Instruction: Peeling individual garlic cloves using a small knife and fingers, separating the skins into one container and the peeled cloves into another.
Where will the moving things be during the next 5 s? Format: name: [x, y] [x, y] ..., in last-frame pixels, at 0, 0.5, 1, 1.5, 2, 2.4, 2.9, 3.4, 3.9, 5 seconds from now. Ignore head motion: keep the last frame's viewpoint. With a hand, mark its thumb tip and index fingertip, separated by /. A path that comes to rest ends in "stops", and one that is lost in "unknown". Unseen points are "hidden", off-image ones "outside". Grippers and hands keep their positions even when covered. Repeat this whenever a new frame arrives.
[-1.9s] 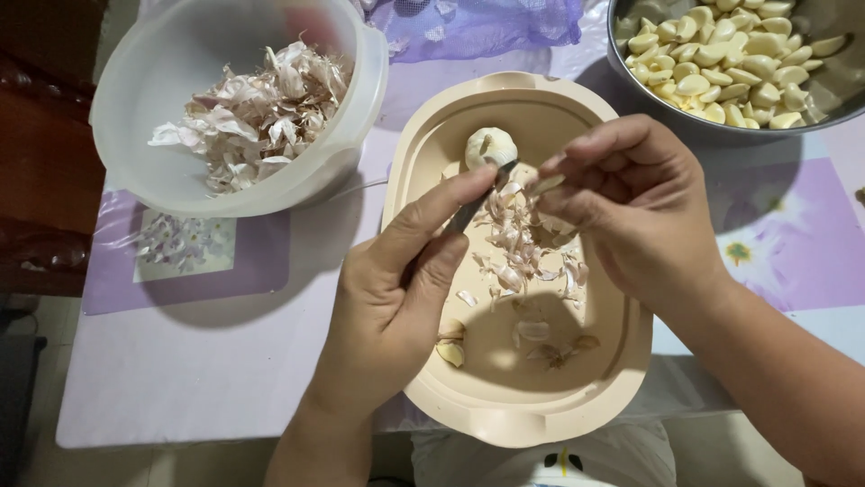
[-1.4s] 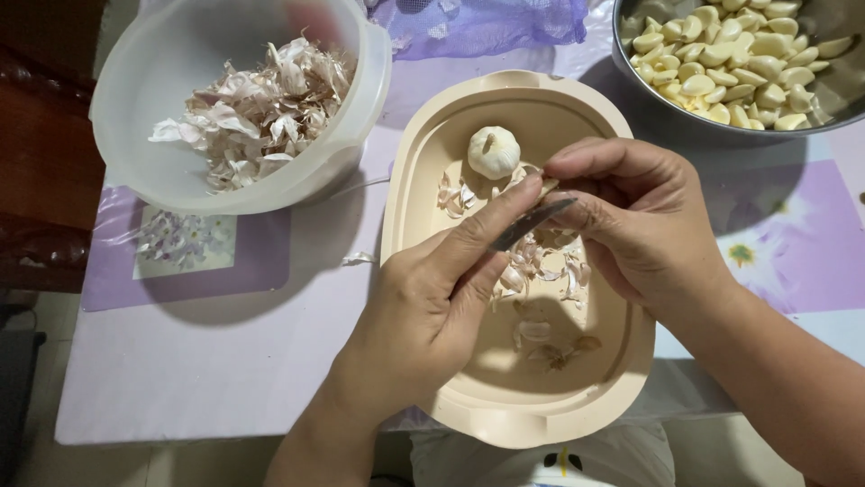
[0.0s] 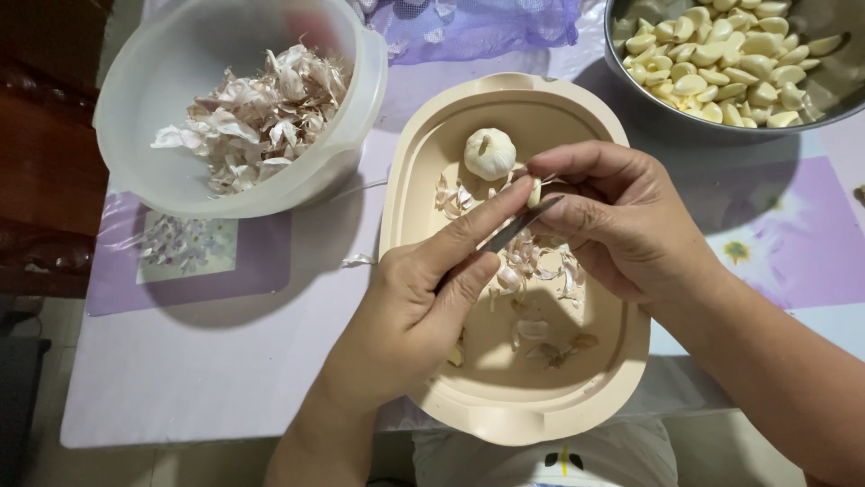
small dark paring knife: [492, 245] [500, 234] [456, 210] [493, 237] [491, 236] [491, 234] [463, 215] [466, 212] [446, 208] [499, 233]
left hand: [498, 265]/[522, 191] [473, 274]/[524, 195] [458, 239]/[474, 159] [489, 263]/[518, 188] [486, 263]/[517, 194] [477, 263]/[515, 194] [461, 241]/[475, 164] [463, 240]/[478, 171] [449, 227]/[454, 158] [497, 253]/[507, 197]
right hand: [548, 209]/[537, 167] [536, 222]/[530, 172] [562, 208]/[542, 165] [559, 192]/[539, 178] [542, 215]/[529, 171] [539, 215]/[525, 179] [549, 195]/[519, 158] [671, 64]/[692, 23] [498, 281]/[466, 282] [515, 224]/[501, 180]

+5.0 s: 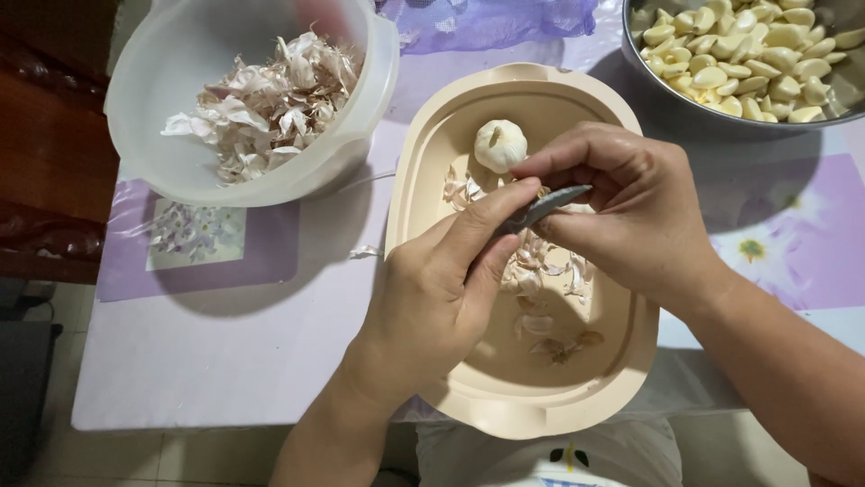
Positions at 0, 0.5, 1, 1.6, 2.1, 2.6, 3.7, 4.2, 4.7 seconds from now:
small dark paring knife: [515, 223] [514, 218] [491, 208] [456, 186] [503, 220] [506, 222] [460, 188] [513, 192] [519, 222]
plump garlic clove: [543, 192] [540, 183] [531, 190] [550, 171] [536, 183] [539, 185] [553, 169] [558, 150] [548, 170]
left hand: [512, 244]/[525, 186] [511, 238]/[524, 184] [491, 232]/[505, 180] [455, 213]/[460, 152] [502, 245]/[512, 174] [506, 244]/[519, 184] [460, 214]/[464, 153] [498, 231]/[523, 163] [521, 247]/[539, 171]
right hand: [529, 216]/[517, 170] [521, 209]/[516, 170] [523, 217]/[523, 173] [559, 189]/[543, 150] [536, 212]/[535, 173] [538, 210]/[529, 170] [550, 192]/[558, 155] [572, 164]/[560, 126] [560, 181]/[545, 140]

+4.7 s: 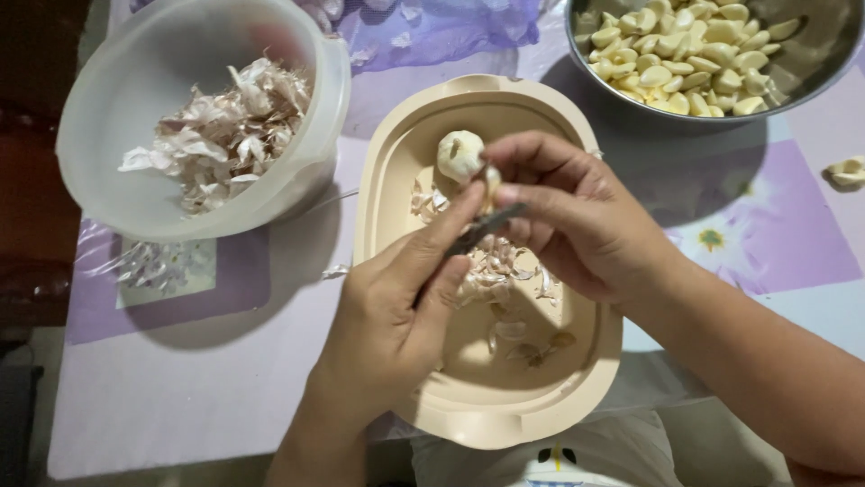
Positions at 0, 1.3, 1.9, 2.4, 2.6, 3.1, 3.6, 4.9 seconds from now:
small dark paring knife: [461, 243] [457, 234] [463, 235] [437, 211] [442, 208] [424, 205] [466, 234] [447, 241]
left hand: [467, 267]/[474, 192] [460, 258]/[466, 183] [463, 260]/[476, 194] [436, 238]/[443, 175] [438, 237]/[441, 176] [429, 235]/[424, 162] [467, 255]/[470, 187] [453, 262]/[471, 186]

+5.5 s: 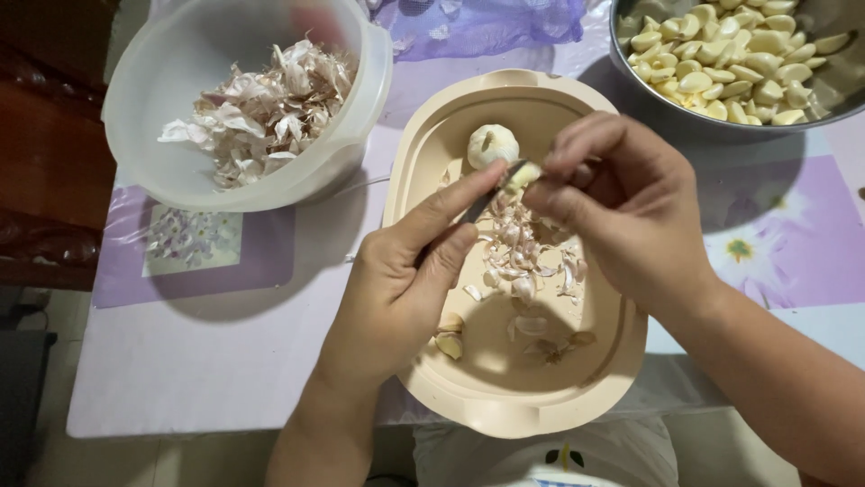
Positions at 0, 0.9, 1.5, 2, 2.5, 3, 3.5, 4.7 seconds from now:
small dark paring knife: [472, 212] [473, 213] [467, 207] [473, 214] [482, 235] [494, 235] [455, 207] [460, 204]
plump garlic clove: [524, 176] [540, 170] [511, 188] [531, 188] [536, 180] [537, 185] [537, 184] hidden
left hand: [479, 233]/[500, 169] [480, 235]/[500, 166] [471, 231]/[485, 163] [472, 236]/[491, 171] [480, 253]/[495, 170] [488, 259]/[516, 202] [461, 229]/[480, 168] [461, 221]/[472, 164]
right hand: [530, 204]/[547, 174] [544, 181]/[561, 165] [541, 186]/[498, 146] [529, 203]/[515, 175] [539, 203]/[526, 162] [547, 193]/[526, 168] [555, 192]/[524, 159] [499, 336]/[445, 335]

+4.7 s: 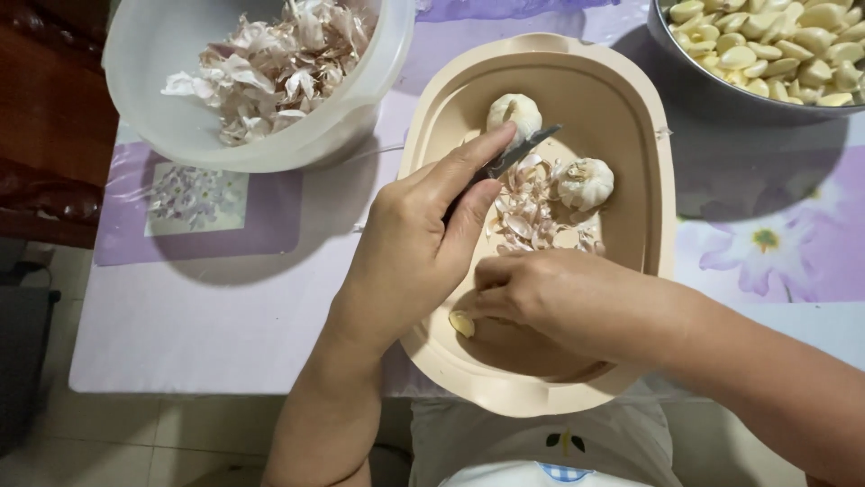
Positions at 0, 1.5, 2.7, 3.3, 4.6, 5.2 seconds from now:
small dark paring knife: [493, 168] [538, 199] [550, 190] [505, 145] [540, 192] [530, 180]
brownish garlic clove: hidden [580, 145] [581, 134] [573, 164] [572, 149] [568, 157]
left hand: [493, 186]/[510, 124] [533, 223]/[558, 149] [537, 218]/[561, 150] [485, 187]/[503, 117] [530, 216]/[555, 142] [521, 209]/[551, 138]
right hand: [515, 313]/[459, 309] [579, 161]/[545, 129] [581, 176]/[548, 127] [575, 177]/[536, 140] [577, 180]/[550, 130] [571, 175]/[547, 132]

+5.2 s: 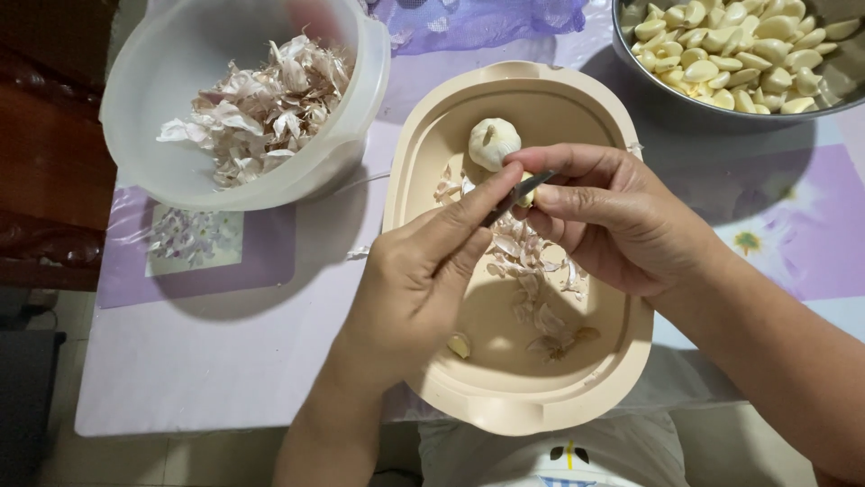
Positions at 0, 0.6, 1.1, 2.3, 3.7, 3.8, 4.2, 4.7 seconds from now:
small dark paring knife: [496, 212] [489, 207] [476, 177] [496, 227] [514, 211] [518, 203] [500, 221] [514, 205]
brownish garlic clove: [527, 191] [526, 194] [522, 192] [542, 174] stops
left hand: [490, 240]/[511, 174] [486, 233]/[505, 166] [463, 224]/[473, 156] [501, 252]/[520, 184] [492, 246]/[523, 179] [484, 246]/[521, 180] [499, 245]/[518, 174] [492, 241]/[520, 177]
right hand: [541, 201]/[516, 161] [545, 207]/[517, 157] [539, 216]/[507, 161] [555, 182]/[533, 155] [541, 197]/[540, 160] stops

